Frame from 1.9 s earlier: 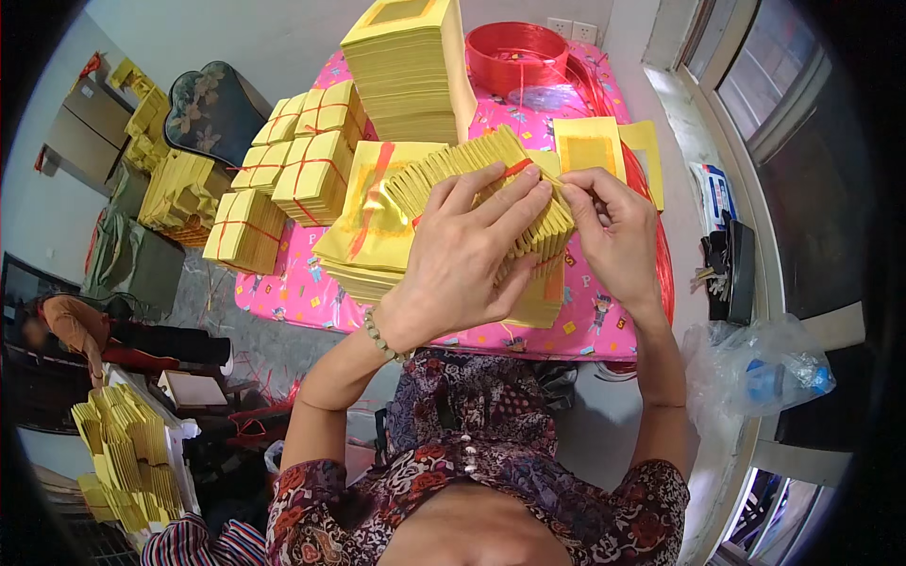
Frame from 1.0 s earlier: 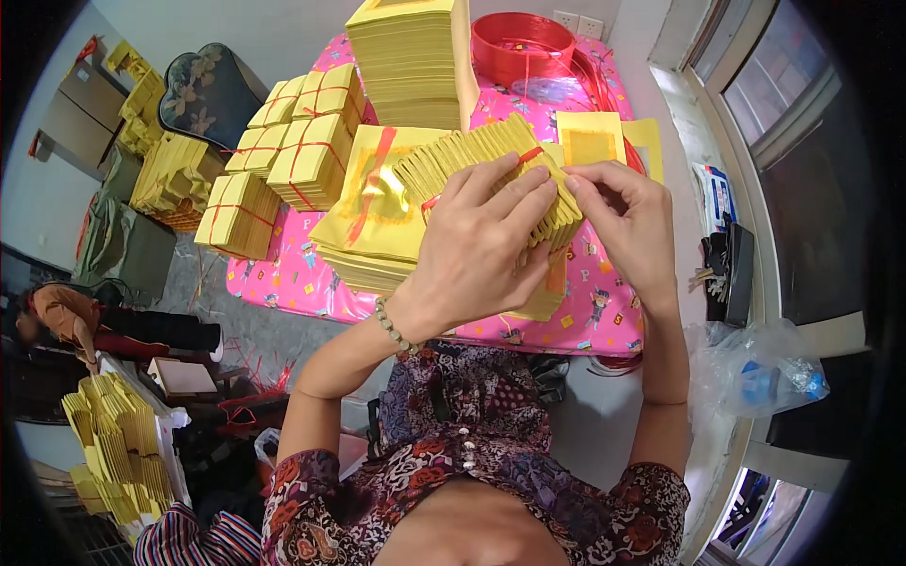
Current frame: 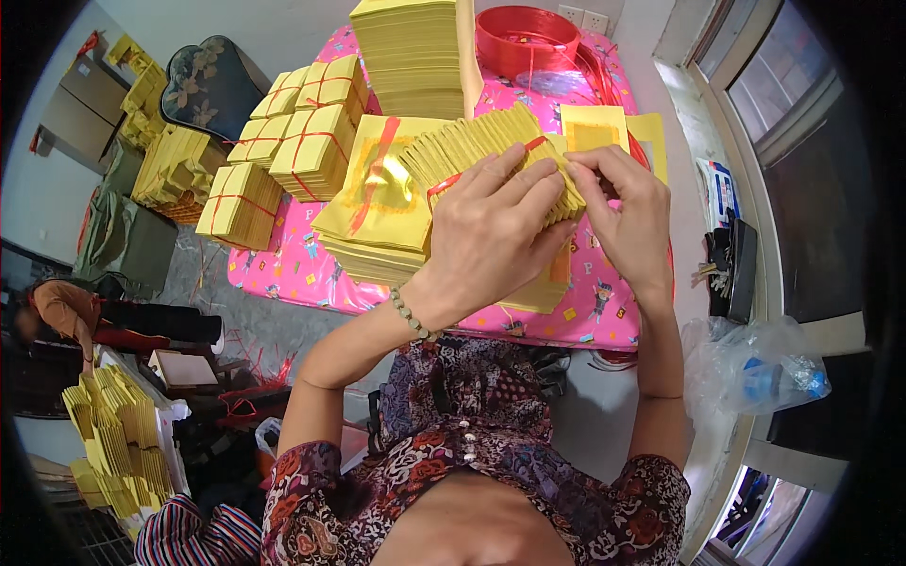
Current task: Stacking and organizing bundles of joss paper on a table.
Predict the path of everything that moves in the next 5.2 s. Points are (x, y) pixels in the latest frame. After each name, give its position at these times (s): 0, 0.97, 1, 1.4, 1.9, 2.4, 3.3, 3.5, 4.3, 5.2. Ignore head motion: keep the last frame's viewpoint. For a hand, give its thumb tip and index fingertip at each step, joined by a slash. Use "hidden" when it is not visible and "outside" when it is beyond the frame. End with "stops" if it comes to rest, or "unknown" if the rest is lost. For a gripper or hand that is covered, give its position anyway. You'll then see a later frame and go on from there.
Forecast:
yellow joss paper bundle tied with red ribbon: (491, 170) (491, 173) (490, 173) (492, 174) (490, 173) (494, 171) (500, 184) (512, 186) (506, 171) (539, 184)
left hand: (564, 222)/(559, 179) (553, 231)/(558, 168) (554, 232)/(560, 168) (555, 234)/(553, 171) (553, 232)/(555, 172) (559, 227)/(565, 165) (428, 134)/(434, 120) (449, 131)/(467, 122) (460, 100)/(472, 95) (470, 118)/(489, 122)
right hand: (575, 167)/(577, 165) (574, 182)/(571, 164) (573, 180)/(569, 165) (581, 175)/(583, 175) (577, 170)/(578, 167) (588, 196)/(577, 171) (592, 202)/(586, 153) (549, 226)/(580, 150) (515, 210)/(515, 158) (554, 233)/(614, 141)

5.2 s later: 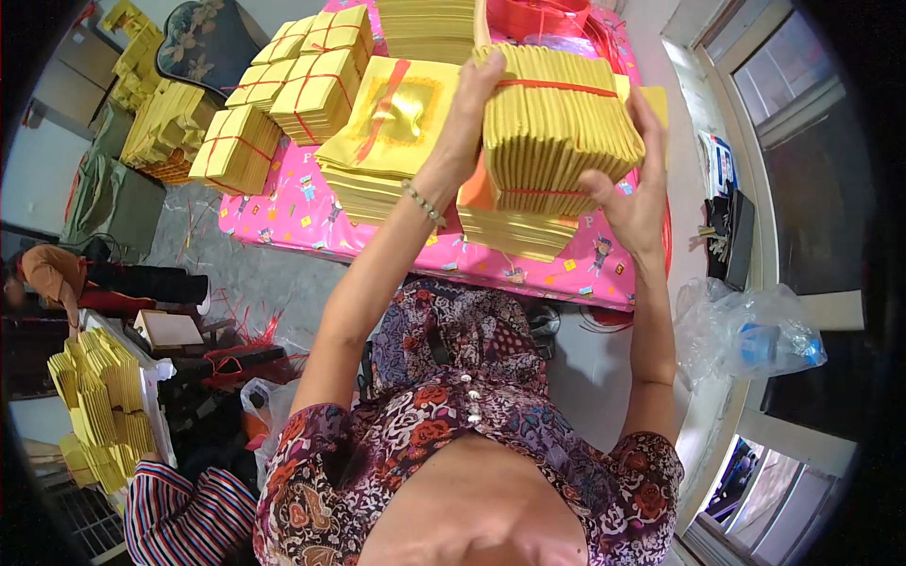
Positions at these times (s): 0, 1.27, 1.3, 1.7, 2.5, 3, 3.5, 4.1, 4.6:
yellow joss paper bundle tied with red ribbon: (558, 125) (641, 244) (642, 245) (640, 242) (647, 244) stops
left hand: (494, 58)/(509, 67) (634, 204)/(619, 178) (633, 204)/(618, 176) (633, 207)/(633, 180) (640, 214)/(642, 190) (638, 214)/(639, 189) (654, 217)/(646, 188) (665, 228)/(651, 204) (659, 218)/(645, 207)
right hand: (572, 168)/(633, 92) (640, 278)/(684, 245) (642, 276)/(689, 246) (618, 272)/(635, 247) (625, 279)/(643, 255) (624, 283)/(642, 255) (628, 288)/(648, 267) stops

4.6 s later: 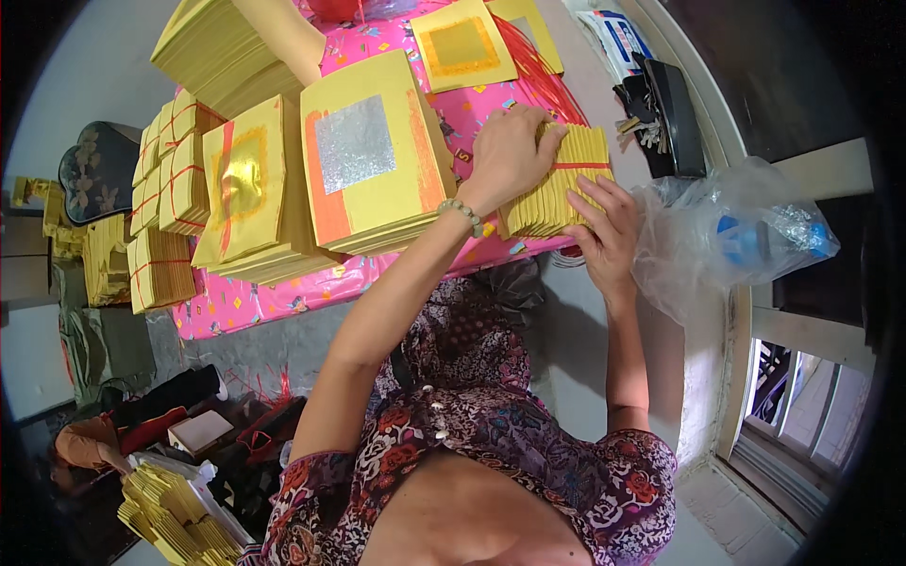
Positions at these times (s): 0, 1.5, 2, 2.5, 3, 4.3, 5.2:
yellow joss paper bundle tied with red ribbon: (556, 177) (560, 167) (404, 163) (299, 193) (190, 201) (124, 145) (127, 145)
left hand: (560, 134)/(542, 127) (476, 140)/(508, 131) (258, 211)/(306, 149) (187, 272)/(213, 204) (130, 315)/(179, 246) (99, 157)/(126, 152) (110, 163)/(117, 162)
right hand: (560, 229)/(568, 194) (643, 196)/(606, 159) (524, 137)/(544, 55) (357, 127)/(337, 115) (196, 133)/(222, 128) (435, 114)/(417, 92) (451, 146)/(441, 130)

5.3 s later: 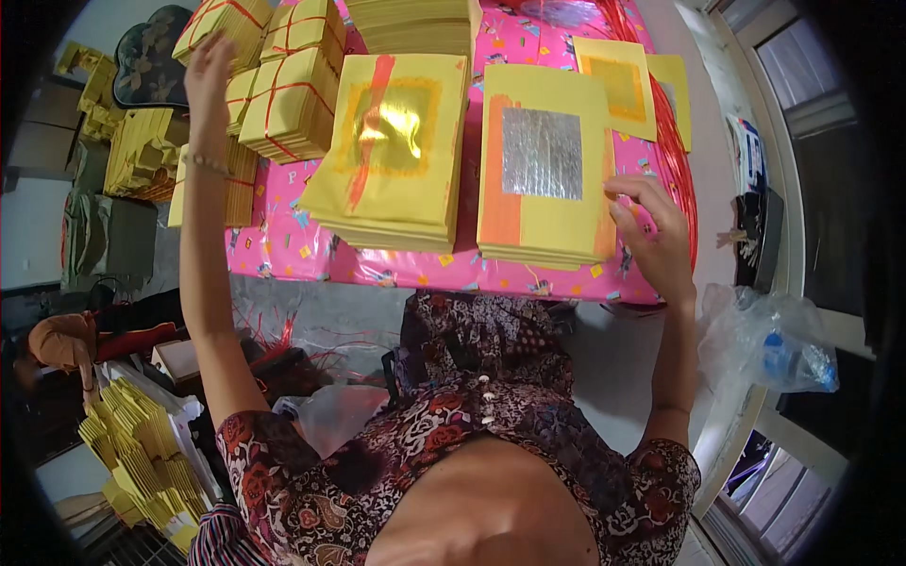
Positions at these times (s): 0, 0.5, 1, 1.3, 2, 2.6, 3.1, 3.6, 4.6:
yellow joss paper sheets with silver foil: (545, 157) (545, 157) (541, 148) (542, 147) (545, 117) (537, 99) stops
left hand: (229, 42)/(223, 31) (500, 238)/(521, 197) (534, 235)/(541, 204) (543, 231)/(545, 199) (569, 192)/(602, 149) (584, 162)/(574, 103) (586, 163)/(573, 108) (591, 172)/(577, 116) (597, 188)/(575, 126)
right hand: (617, 207)/(616, 188) (596, 246)/(601, 222) (597, 227)/(598, 219) (598, 217)/(600, 211) (610, 126)/(614, 128) (577, 71)/(596, 81) (532, 66)/(532, 60) (534, 64)/(533, 58) (531, 70)/(527, 63)

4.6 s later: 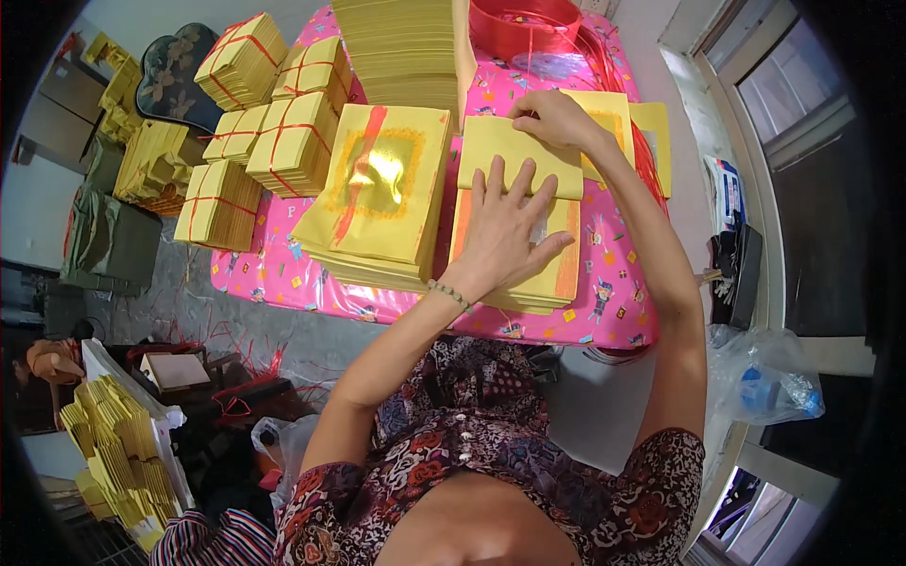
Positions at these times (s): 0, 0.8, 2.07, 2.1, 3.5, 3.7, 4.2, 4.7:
left hand: (569, 238)/(551, 179) (556, 239)/(544, 181) (552, 241)/(548, 183) (552, 242)/(548, 184) (542, 244)/(519, 177) (537, 243)/(509, 176) (530, 226)/(506, 169) (507, 175)/(524, 160)
right hand: (516, 126)/(513, 119) (551, 206)/(551, 173) (521, 123)/(518, 120) (521, 123)/(518, 120) (552, 243)/(552, 193) (552, 235)/(551, 189) (554, 197)/(550, 168) (558, 190)/(560, 171)

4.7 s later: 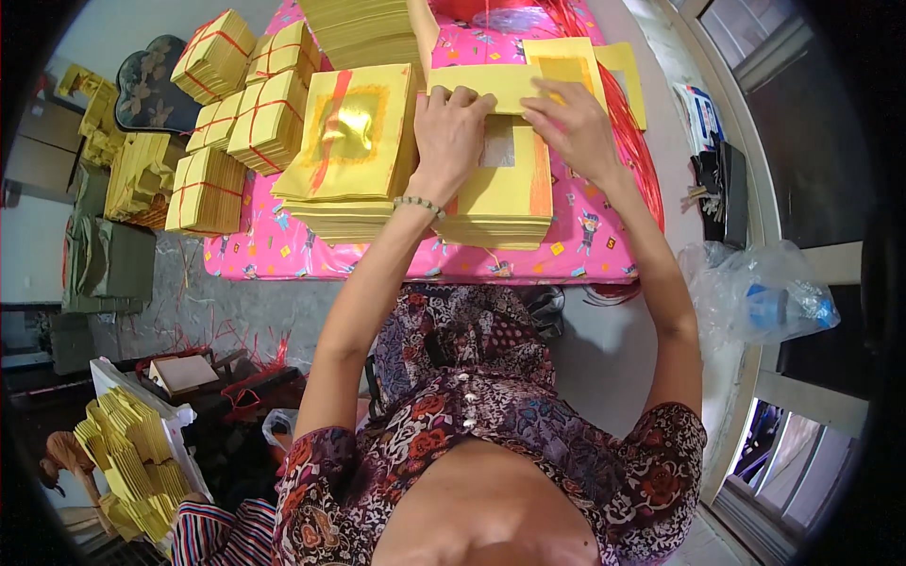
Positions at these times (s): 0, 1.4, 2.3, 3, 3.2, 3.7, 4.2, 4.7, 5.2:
yellow joss paper sheets with silver foil: (488, 88) (606, 201) stops
yellow joss paper sheets with silver foil: (491, 146) (491, 146) (491, 146) (490, 141) (490, 141) (489, 140) (488, 138) (485, 132) (480, 124)
left hand: (476, 117)/(490, 101) (505, 218)/(500, 193) (501, 217)/(500, 192) (508, 219)/(500, 187) (509, 218)/(501, 187) (508, 216)/(500, 187) (507, 209)/(501, 187) (511, 218)/(510, 178) (478, 204)/(505, 166)
right hand: (527, 124)/(526, 106) (564, 213)/(554, 188) (554, 198)/(547, 191) (551, 188)/(547, 185) (552, 188)/(548, 186) (551, 187)/(547, 185) (552, 214)/(549, 187) (556, 200)/(555, 188) (559, 195)/(556, 165)

